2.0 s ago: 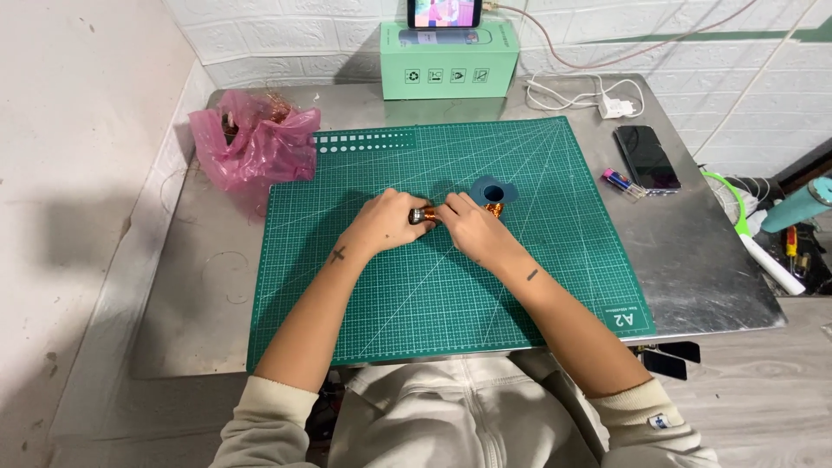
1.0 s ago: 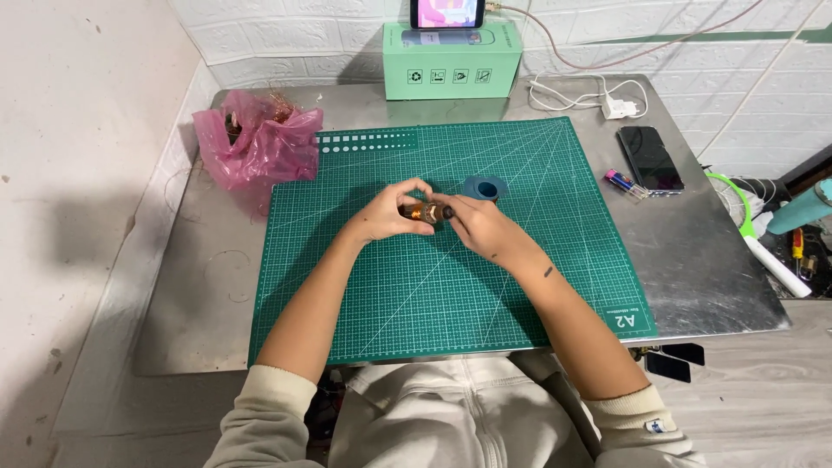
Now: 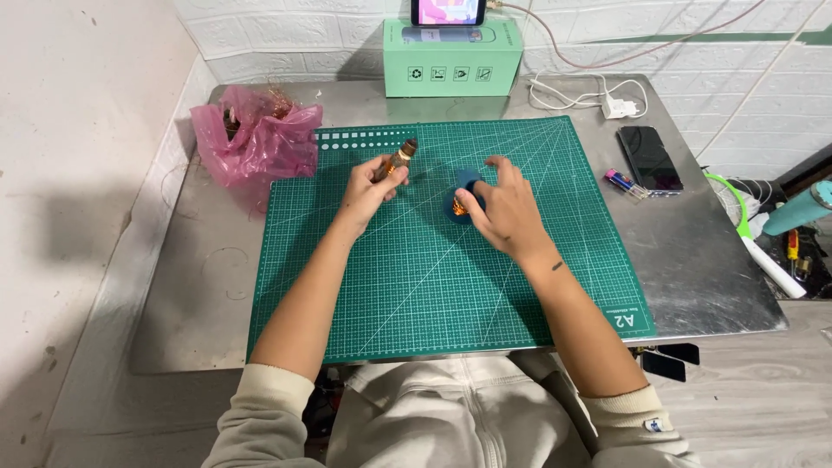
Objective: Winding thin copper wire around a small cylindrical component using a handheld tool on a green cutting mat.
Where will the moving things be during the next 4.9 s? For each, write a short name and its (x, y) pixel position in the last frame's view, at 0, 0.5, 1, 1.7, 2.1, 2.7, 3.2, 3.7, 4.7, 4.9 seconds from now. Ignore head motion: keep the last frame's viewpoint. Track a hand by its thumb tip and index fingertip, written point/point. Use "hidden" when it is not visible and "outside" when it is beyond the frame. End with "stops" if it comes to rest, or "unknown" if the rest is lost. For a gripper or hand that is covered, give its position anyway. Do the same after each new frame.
metal cylindrical rotor with copper winding: (394, 164) (341, 139) (291, 122) (227, 119) (161, 135) (174, 127) (373, 144) (428, 177) (443, 214) (456, 222)
blue spool of copper wire: (467, 198) (450, 231) (473, 243) (511, 226) (565, 200) (584, 170) stops
left hand: (406, 169)/(406, 164) (355, 143)/(355, 144) (305, 124)/(306, 132) (243, 118)/(245, 128) (172, 127)/(177, 137) (192, 120)/(185, 122) (391, 150)/(385, 143) (442, 186)/(437, 175) (445, 231)/(447, 207) (453, 236)/(458, 211)
right hand: (460, 193)/(475, 199) (436, 235)/(466, 249) (452, 262)/(486, 261) (494, 249)/(522, 237) (536, 210)/(574, 209) (565, 163)/(590, 155) (478, 185)/(466, 180) (447, 206)/(438, 201) (460, 208)/(451, 204) (471, 202)/(463, 198)

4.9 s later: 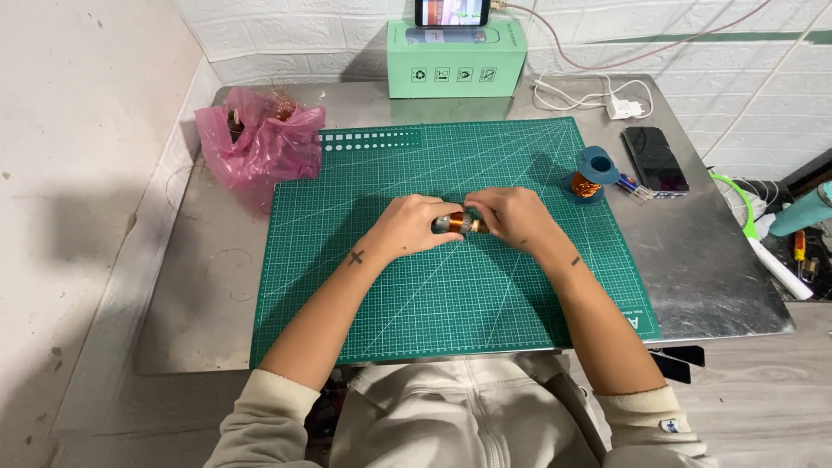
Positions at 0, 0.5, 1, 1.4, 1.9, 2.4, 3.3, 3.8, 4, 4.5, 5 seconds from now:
metal cylindrical rotor with copper winding: (459, 224) (456, 213) (437, 198) (455, 228) (441, 197) (441, 211) (452, 225) (455, 218) (437, 196) (452, 222) (448, 209)
left hand: (456, 238)/(461, 213) (459, 232)/(466, 201) (433, 214)/(438, 188) (450, 247)/(460, 221) (440, 215)/(445, 184) (440, 227)/(443, 203) (449, 242)/(453, 217) (456, 237)/(464, 205) (443, 214)/(442, 181) (449, 241)/(454, 216) (446, 230)/(447, 199)
right hand: (474, 204)/(465, 200) (471, 217)/(464, 221) (452, 225)/(449, 229) (475, 199)/(465, 202) (450, 222)/(447, 234) (462, 213)/(449, 211) (463, 210)/(450, 207) (472, 220)/(466, 222) (452, 222)/(455, 235) (468, 212)/(459, 213) (470, 219)/(474, 230)

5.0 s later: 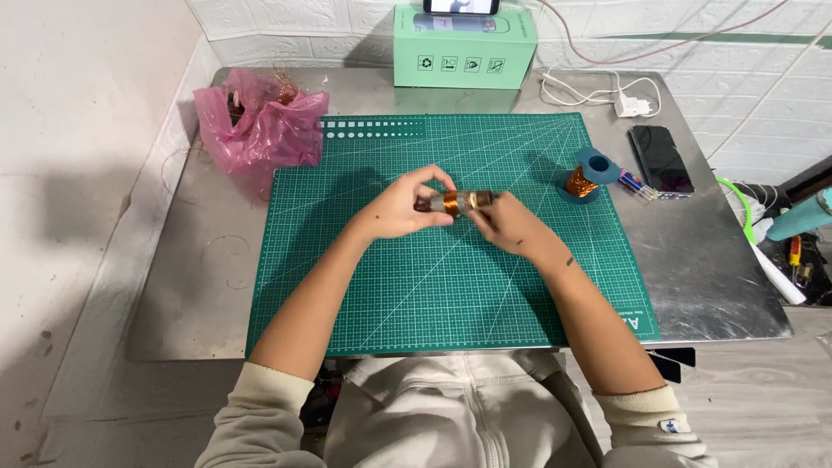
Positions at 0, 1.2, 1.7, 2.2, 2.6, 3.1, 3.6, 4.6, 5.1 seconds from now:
metal cylindrical rotor with copper winding: (454, 203) (442, 194) (450, 219) (453, 216) (440, 195) (436, 219) (439, 226) (419, 157) (347, 122)
blue spool of copper wire: (588, 175) (588, 175) (588, 175) (588, 175) (588, 175) (588, 175) (588, 175) (486, 190) (467, 227)
left hand: (451, 224)/(453, 193) (435, 211)/(436, 185) (443, 234)/(449, 213) (449, 233)/(457, 209) (434, 209)/(434, 189) (432, 230)/(438, 212) (438, 248)/(446, 220) (429, 172)/(429, 150) (361, 133)/(356, 125)
right hand: (474, 213)/(478, 224) (455, 213)/(459, 227) (464, 212)/(457, 216) (468, 222)/(472, 227) (452, 214)/(451, 222) (451, 212)/(452, 213) (457, 211)/(448, 213) (490, 181)/(494, 179) (456, 235)/(480, 235)

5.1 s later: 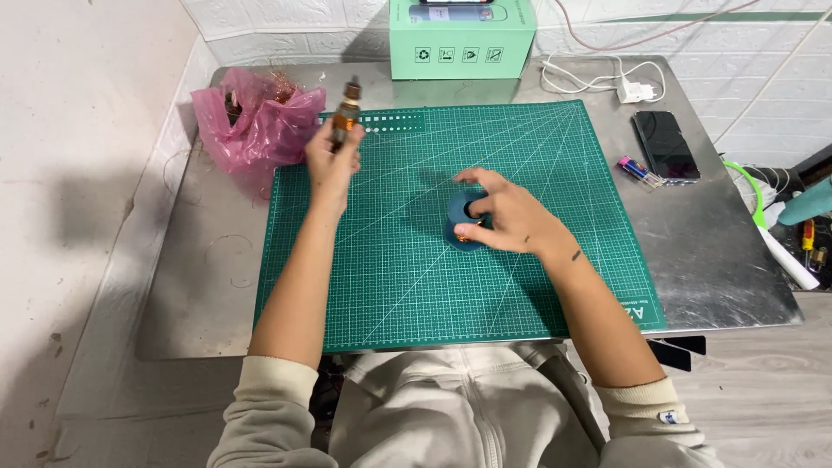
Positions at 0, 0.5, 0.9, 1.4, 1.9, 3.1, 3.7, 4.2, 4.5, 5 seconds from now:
metal cylindrical rotor with copper winding: (345, 118) (225, 108) (195, 118) (199, 114) (402, 141) (461, 220) (433, 184) (449, 213) (456, 224) (440, 185)
blue spool of copper wire: (467, 221) (531, 189) (542, 179) (574, 162) (569, 168) stops
left hand: (359, 128)/(354, 121) (242, 109)/(234, 104) (211, 113)/(194, 115) (217, 112)/(192, 111) (410, 156)/(410, 135) (453, 235)/(458, 209) (428, 203)/(428, 180) (447, 229)/(449, 207) (449, 240)/(456, 215) (435, 203)/(435, 178)
right hand: (456, 229)/(481, 228) (511, 181)/(536, 183) (519, 189)/(544, 180) (554, 171)/(584, 160) (479, 182)/(487, 133) (473, 194)/(468, 196) (452, 217)/(444, 221) (461, 206)/(454, 204) (469, 195)/(462, 204) (453, 210)/(448, 220)

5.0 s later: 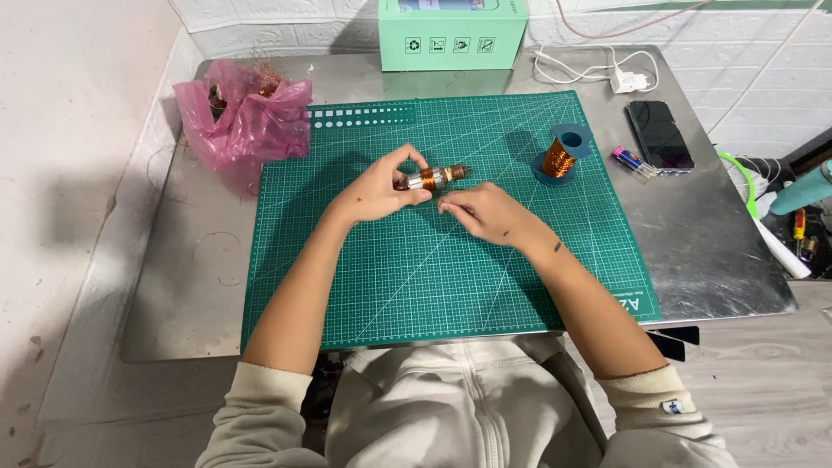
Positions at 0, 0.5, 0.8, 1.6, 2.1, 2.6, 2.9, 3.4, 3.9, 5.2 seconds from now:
metal cylindrical rotor with copper winding: (430, 179) (438, 212) (448, 220) (428, 191) (443, 215) (437, 192) (426, 187) (435, 220) (436, 170) (263, 97)
blue spool of copper wire: (562, 155) (562, 155) (562, 155) (562, 155) (562, 155) (562, 155) (562, 155) (562, 155) (562, 155) (496, 185)
left hand: (426, 198)/(425, 172) (433, 227)/(436, 204) (441, 236)/(446, 211) (423, 206)/(424, 185) (437, 230)/(439, 209) (436, 209)/(435, 185) (420, 200)/(419, 180) (426, 237)/(433, 213) (437, 185)/(443, 172) (279, 105)/(263, 100)
right hand: (444, 204)/(439, 214) (455, 199)/(445, 197) (460, 187)/(450, 195) (443, 211)/(438, 213) (457, 192)/(448, 197) (446, 205)/(446, 220) (442, 206)/(436, 210) (450, 198)/(451, 199) (455, 193)/(444, 183) (465, 199)/(477, 135)

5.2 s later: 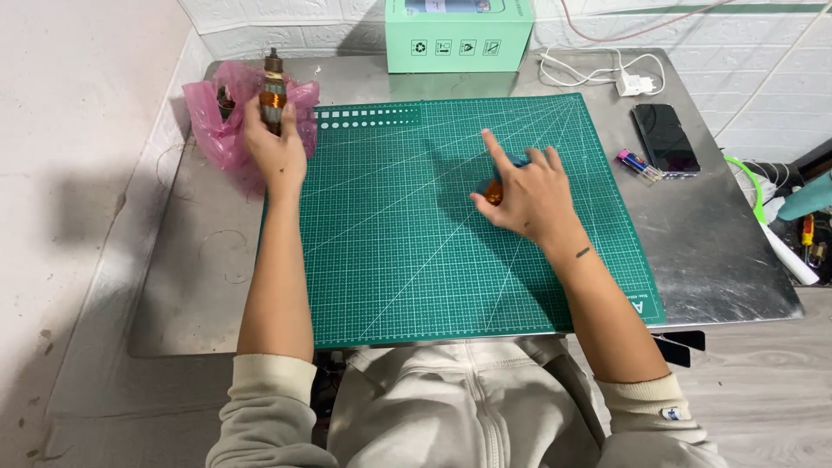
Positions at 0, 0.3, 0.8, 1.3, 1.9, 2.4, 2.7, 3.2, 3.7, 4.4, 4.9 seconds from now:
metal cylindrical rotor with copper winding: (273, 96) (262, 95) (221, 96) (247, 92) (430, 150) (433, 161) (437, 177) (456, 200) (435, 164) (463, 207) (435, 165)
blue spool of copper wire: (504, 185) (522, 186) (525, 202) (573, 178) stops
left hand: (289, 104)/(274, 99) (275, 105)/(261, 100) (235, 101)/(215, 96) (266, 95)/(242, 90) (436, 167)/(434, 150) (433, 176)/(433, 153) (428, 196)/(429, 167) (443, 218)/(447, 196) (429, 186)/(422, 161) (443, 223)/(450, 202) (425, 187)/(421, 161)
right hand: (472, 199)/(485, 135) (493, 193)/(521, 129) (495, 229)/(504, 155) (545, 185)/(568, 123) (431, 181)/(429, 156) (451, 188)/(445, 187) (451, 188)/(444, 183) (473, 169)/(464, 172) (445, 197)/(440, 208) (472, 173)/(462, 180) (445, 207)/(431, 216)

